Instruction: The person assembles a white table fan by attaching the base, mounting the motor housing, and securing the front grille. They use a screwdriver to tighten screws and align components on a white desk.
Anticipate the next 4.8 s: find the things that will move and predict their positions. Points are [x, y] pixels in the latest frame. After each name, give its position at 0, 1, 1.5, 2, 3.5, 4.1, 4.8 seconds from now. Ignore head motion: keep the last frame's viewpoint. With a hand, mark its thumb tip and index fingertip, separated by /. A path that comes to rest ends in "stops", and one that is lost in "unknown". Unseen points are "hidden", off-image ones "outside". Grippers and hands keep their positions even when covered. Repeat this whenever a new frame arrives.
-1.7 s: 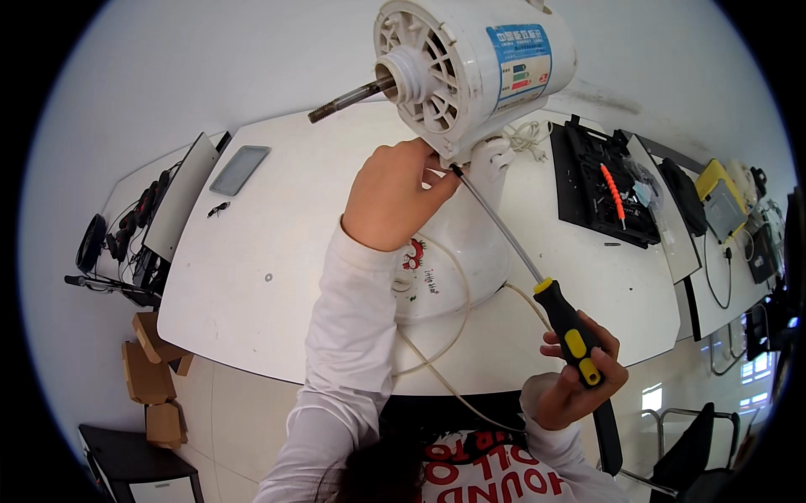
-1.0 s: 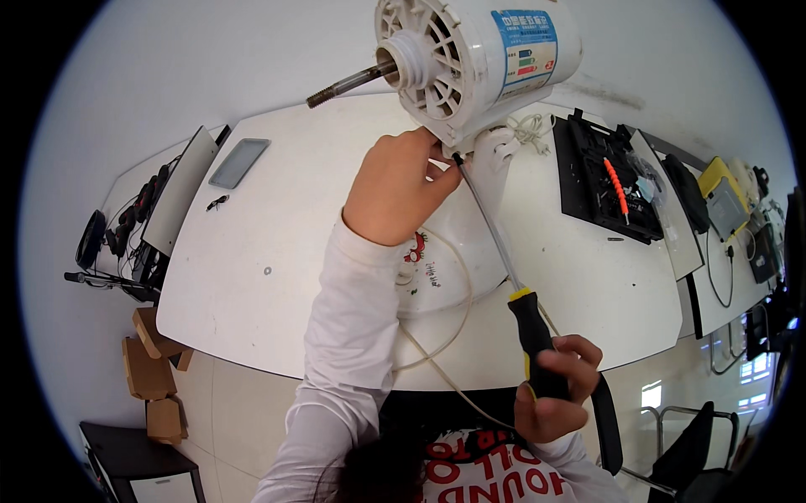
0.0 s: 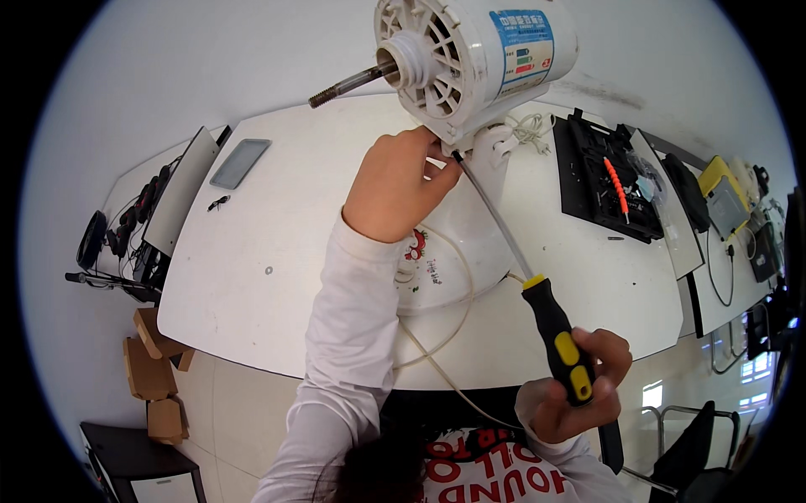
black and yellow screwdriver: [534, 282] [539, 274] [539, 272] [546, 264] [549, 263] [544, 267] [541, 271]
left hand: [450, 167]/[450, 149] [449, 162]/[440, 155] [445, 162]/[442, 151] [446, 159]/[441, 148] [442, 160]/[438, 148] stops
right hand: [537, 380]/[574, 384] [539, 369]/[553, 380] [545, 353]/[595, 374] [561, 360]/[601, 331] [588, 373]/[633, 322] [584, 363]/[614, 314] [552, 350]/[573, 356]

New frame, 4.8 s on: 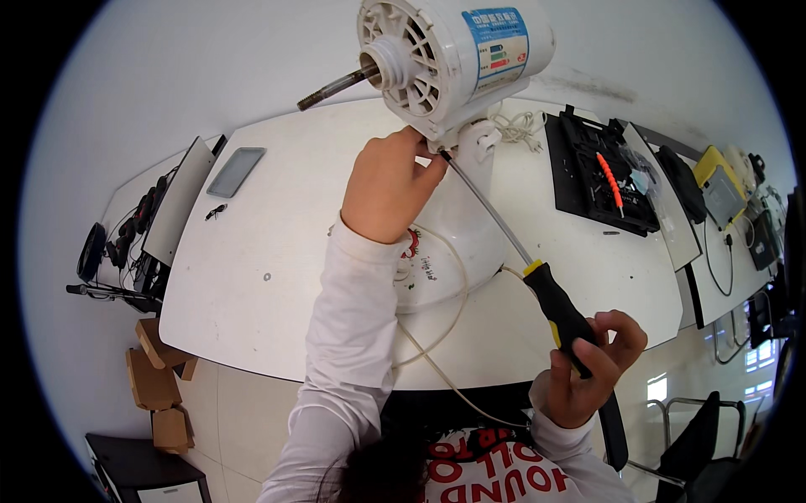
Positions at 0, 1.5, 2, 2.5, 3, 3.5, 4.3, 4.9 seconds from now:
right hand: [548, 346]/[567, 351] [550, 358]/[635, 373] [555, 360]/[622, 346] [557, 373]/[630, 344] [530, 378]/[600, 373] [559, 362]/[614, 355] [561, 352]/[608, 364] [571, 342]/[640, 343]

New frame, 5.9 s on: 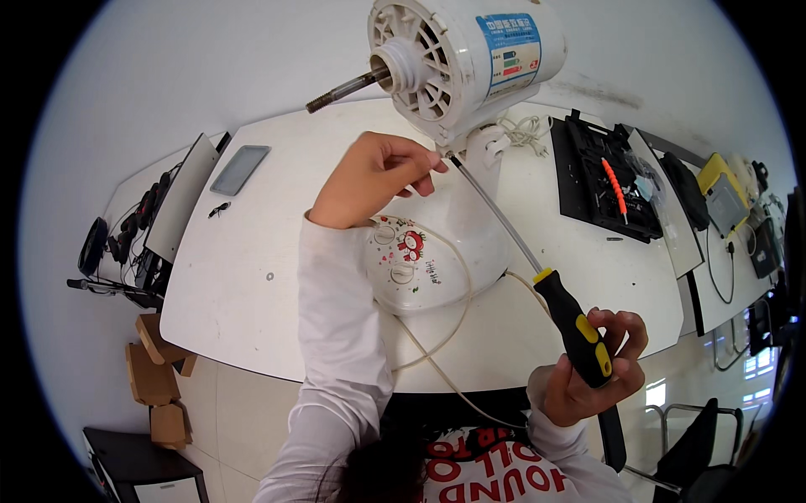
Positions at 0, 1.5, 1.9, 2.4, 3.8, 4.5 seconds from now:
black and yellow screwdriver: [543, 275] [538, 246] [559, 256] [609, 279] [592, 266] [598, 264]
small black screw: [453, 160] [469, 140] [478, 145] hidden hidden [274, 256]
left hand: [439, 162]/[440, 174] [459, 132]/[477, 135] [470, 139]/[490, 134] [485, 146]/[504, 150] [281, 252]/[278, 245] [244, 234]/[220, 215]
right hand: [565, 354]/[614, 359] [554, 329]/[600, 334] [578, 339]/[619, 341] [664, 313]/[658, 284] [618, 284]/[602, 274] [617, 281]/[600, 273]

